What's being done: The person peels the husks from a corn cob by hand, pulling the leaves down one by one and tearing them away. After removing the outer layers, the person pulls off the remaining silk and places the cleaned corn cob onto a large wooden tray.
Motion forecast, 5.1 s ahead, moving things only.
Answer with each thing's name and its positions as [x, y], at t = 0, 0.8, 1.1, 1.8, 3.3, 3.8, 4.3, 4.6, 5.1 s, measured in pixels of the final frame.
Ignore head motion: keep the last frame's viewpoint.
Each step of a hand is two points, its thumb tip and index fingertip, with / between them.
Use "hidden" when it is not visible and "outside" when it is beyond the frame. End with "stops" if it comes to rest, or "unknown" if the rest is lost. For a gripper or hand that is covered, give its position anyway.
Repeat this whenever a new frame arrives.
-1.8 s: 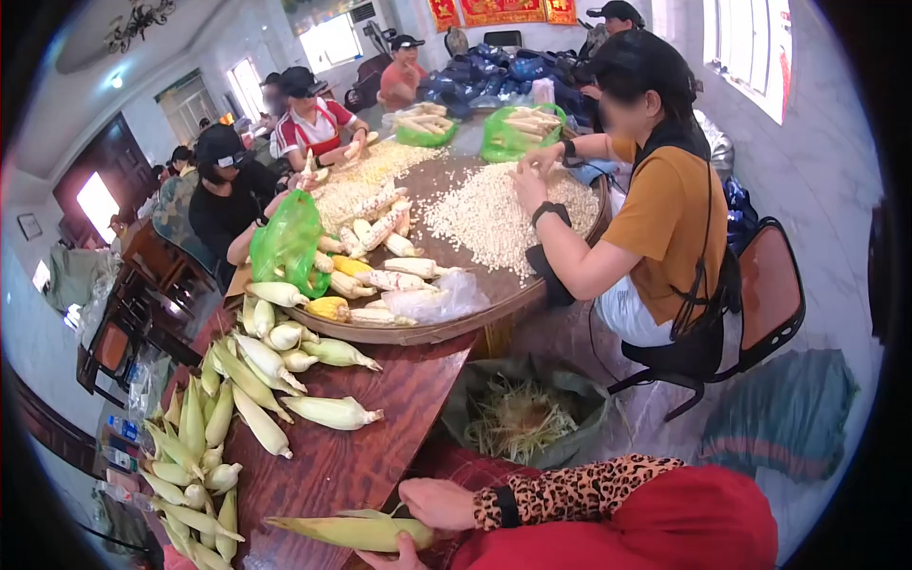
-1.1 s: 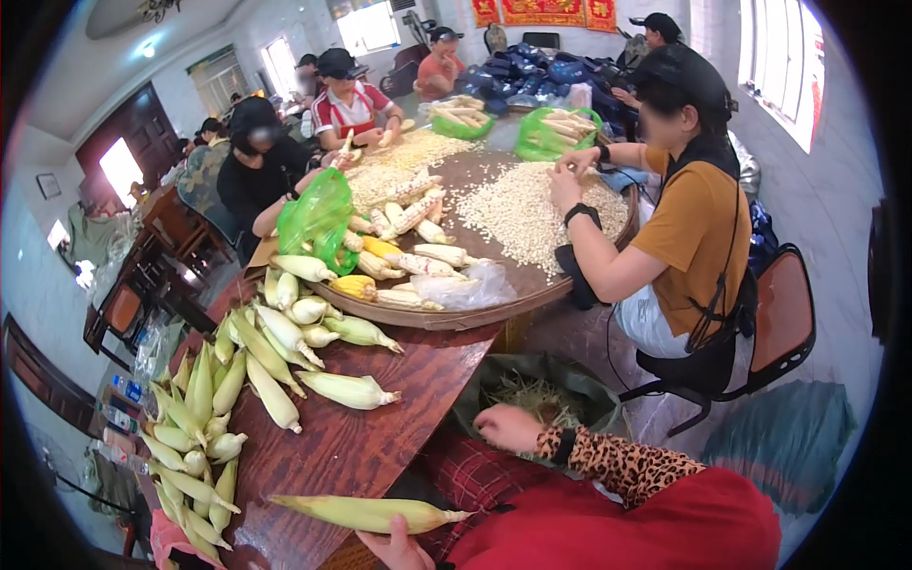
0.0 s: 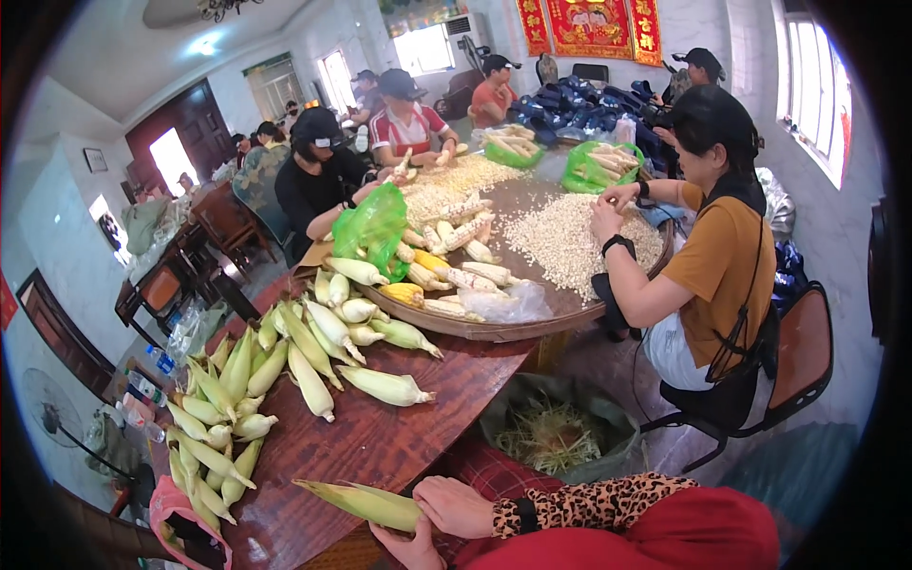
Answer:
slender green corn cob: [369, 504] [371, 537] [380, 536] [365, 520] [398, 492] [293, 529] [327, 491] [292, 460] [278, 448]
thin corn husk strip: hidden hidden hidden [394, 509] [491, 433] [558, 363] hidden hidden hidden
left hand: [424, 514]/[374, 508] [399, 540]/[350, 532] [413, 536]/[363, 529] [421, 525]/[378, 517] [397, 497]/[384, 483] [282, 526]/[281, 518] [319, 485]/[323, 480] [289, 455]/[280, 452] [287, 509]/[253, 499]
right hand: [418, 504]/[421, 502] [533, 404]/[538, 397] [521, 437]/[523, 423] [414, 519]/[413, 510] [509, 444]/[506, 445] [581, 381]/[577, 375] [534, 427]/[529, 422] [534, 411]/[529, 408] [555, 283]/[568, 253]

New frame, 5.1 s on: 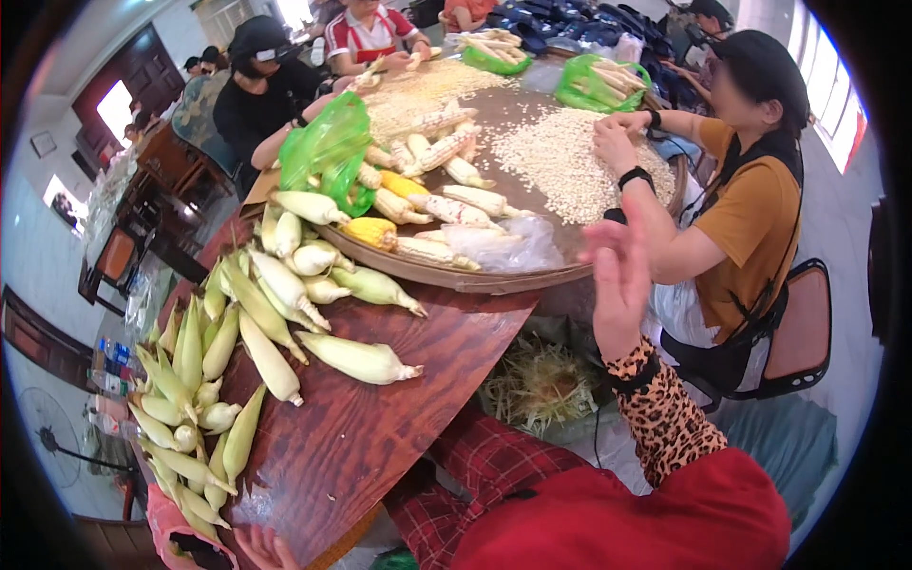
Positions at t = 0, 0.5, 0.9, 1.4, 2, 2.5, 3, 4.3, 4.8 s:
plump pale green corn cob: [359, 359] [358, 357] [365, 380] [392, 481] [348, 530] [382, 510] [385, 500] [398, 519] [373, 532]
bunch of torn husk strips: hidden hidden hidden hidden [495, 453] [415, 494] [414, 467] hidden [441, 451]
left hand: [276, 540]/[238, 528] [353, 536]/[312, 530] [399, 507]/[370, 488] [407, 492]/[392, 470] [342, 536]/[332, 517] [420, 526]/[380, 502] [424, 516]/[387, 493] [433, 523]/[393, 507] [384, 530]/[361, 512]
right hand: [606, 246]/[622, 201] [377, 357]/[389, 336] [371, 396]/[390, 396] [445, 483]/[447, 473] [502, 478]/[502, 481] [412, 511]/[412, 494] [419, 485]/[417, 479] [428, 517]/[421, 510] [445, 462]/[448, 468]

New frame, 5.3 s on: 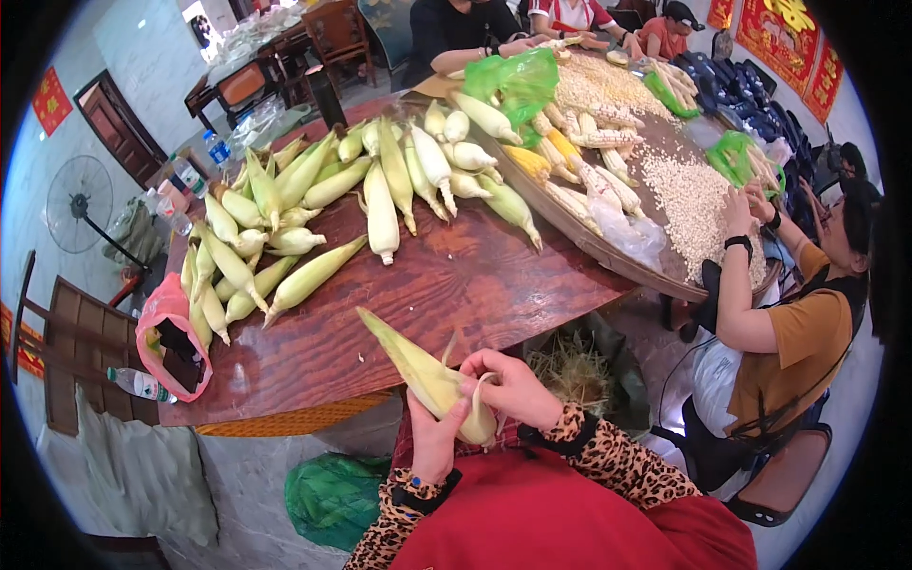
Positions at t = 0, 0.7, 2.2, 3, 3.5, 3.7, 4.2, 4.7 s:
plump pale green corn cob: [432, 382] [482, 355] [427, 395] [387, 394] [411, 395] [418, 393] [400, 394] [393, 393]
bunch of torn husk strips: [476, 385] [516, 375] [448, 407] [573, 337] [448, 389] [451, 391] [486, 351] [548, 360]
left hand: [464, 399]/[434, 372] [511, 380]/[478, 353] [459, 415]/[420, 382] [390, 397]/[372, 369] [446, 415]/[412, 381] [451, 416]/[412, 381] [435, 410]/[394, 380] [406, 401]/[384, 375]
right hand: [466, 383]/[466, 376] [518, 372]/[514, 362] [455, 414]/[452, 396] [590, 323]/[591, 331] [446, 407]/[446, 386] [453, 406]/[457, 395] [492, 358]/[493, 353] [559, 325]/[550, 338]

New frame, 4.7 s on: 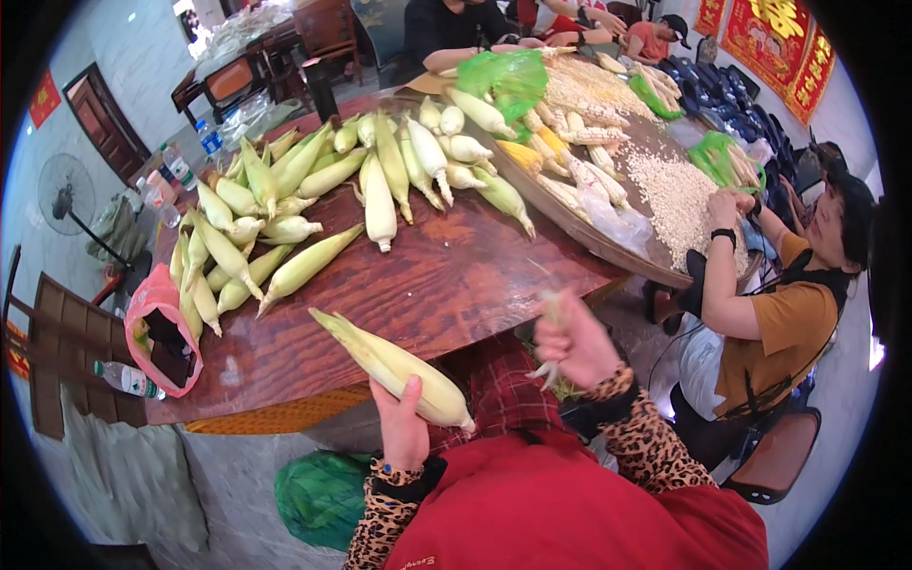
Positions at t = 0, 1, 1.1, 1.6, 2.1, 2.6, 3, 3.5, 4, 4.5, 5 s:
plump pale green corn cob: [398, 373] [394, 384] [390, 381] [412, 377] [408, 384] [389, 382] [418, 372] [369, 364] [435, 364] [443, 363] [419, 371]
bunch of torn husk strips: [550, 335] [548, 350] [562, 345] [442, 363] [459, 352] [556, 327] [450, 337] [617, 316] hidden hidden hidden
left hand: [412, 380]/[386, 356] [397, 383]/[381, 362] [393, 383]/[377, 361] [445, 397]/[404, 364] [431, 396]/[393, 370] [399, 384]/[380, 364] [453, 389]/[404, 359] [340, 364]/[360, 344] [401, 357]/[437, 341] [439, 377]/[428, 352] [420, 370]/[414, 353]
right hand: [559, 301]/[551, 312] [534, 326]/[545, 335] [554, 317]/[563, 327] [442, 386]/[442, 367] [467, 367]/[467, 354] [548, 316]/[549, 323] [447, 360]/[447, 347] [606, 318]/[607, 330] [540, 351]/[537, 344] [465, 343]/[464, 345] [501, 334]/[493, 339]

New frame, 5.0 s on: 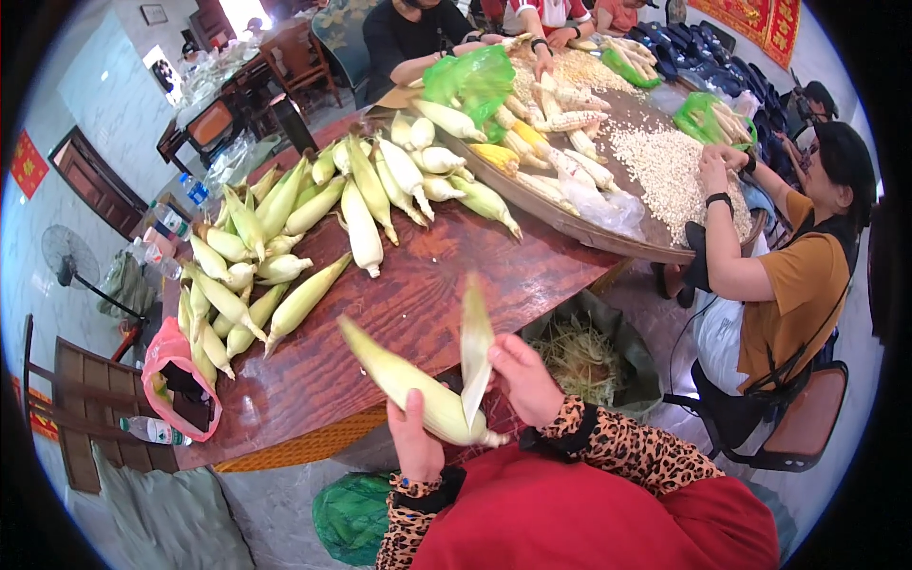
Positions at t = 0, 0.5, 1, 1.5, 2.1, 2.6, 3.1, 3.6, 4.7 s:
plump pale green corn cob: [418, 393] [420, 400] [441, 399] [421, 398] [425, 363] [532, 344] [426, 395] hidden [448, 378]
left hand: [417, 393]/[411, 376] [399, 398]/[415, 376] [426, 404]/[417, 378] [431, 408]/[404, 388] [457, 374]/[450, 358] [545, 334]/[524, 323] [442, 377]/[430, 357] [445, 367]/[432, 350] [462, 382]/[438, 358]
right hand: [491, 348]/[484, 354] [467, 359]/[447, 362] [449, 389]/[452, 380] [461, 377]/[461, 375] [522, 309]/[510, 318] [571, 302]/[578, 313] [464, 356]/[459, 353] [368, 401]/[368, 392] [484, 360]/[478, 360]

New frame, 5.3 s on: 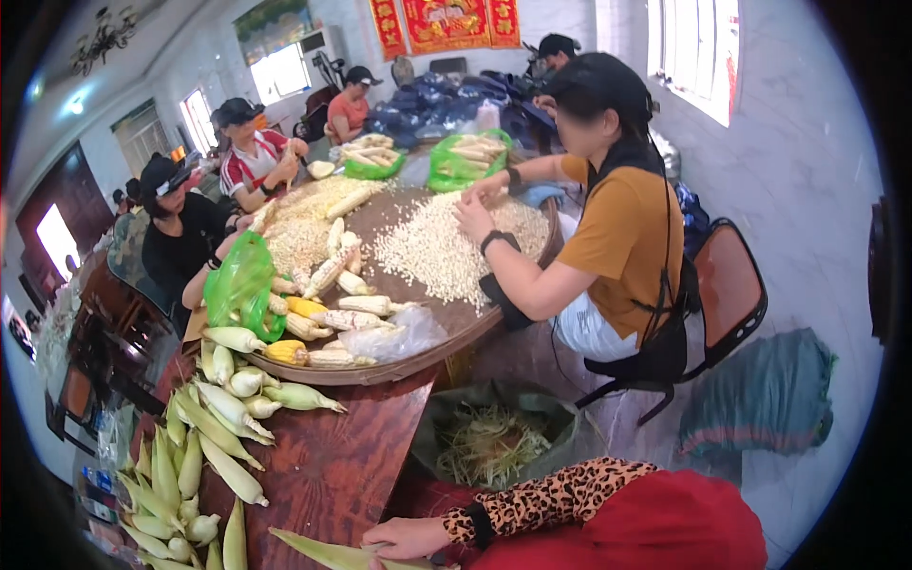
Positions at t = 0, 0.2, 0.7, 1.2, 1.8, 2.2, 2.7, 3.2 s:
plump pale green corn cob: [342, 556] [349, 552] [369, 555] [362, 569] outside outside outside [357, 564]
bunch of pale husk leaves: [380, 511] [382, 506] [388, 495] [429, 392] [375, 557] [371, 551] [388, 481] [384, 539]
left hand: [376, 561]/[350, 554] [378, 549]/[349, 544] [375, 550]/[342, 542] outside/[343, 558] outside outside outside/[344, 564] [376, 559]/[346, 558]
right hand: [377, 550]/[370, 545] [377, 546]/[369, 542] [403, 499]/[400, 500] [433, 393]/[426, 393] outside/[375, 560] [389, 565]/[384, 556] [395, 489]/[393, 488] [392, 556]/[389, 546]

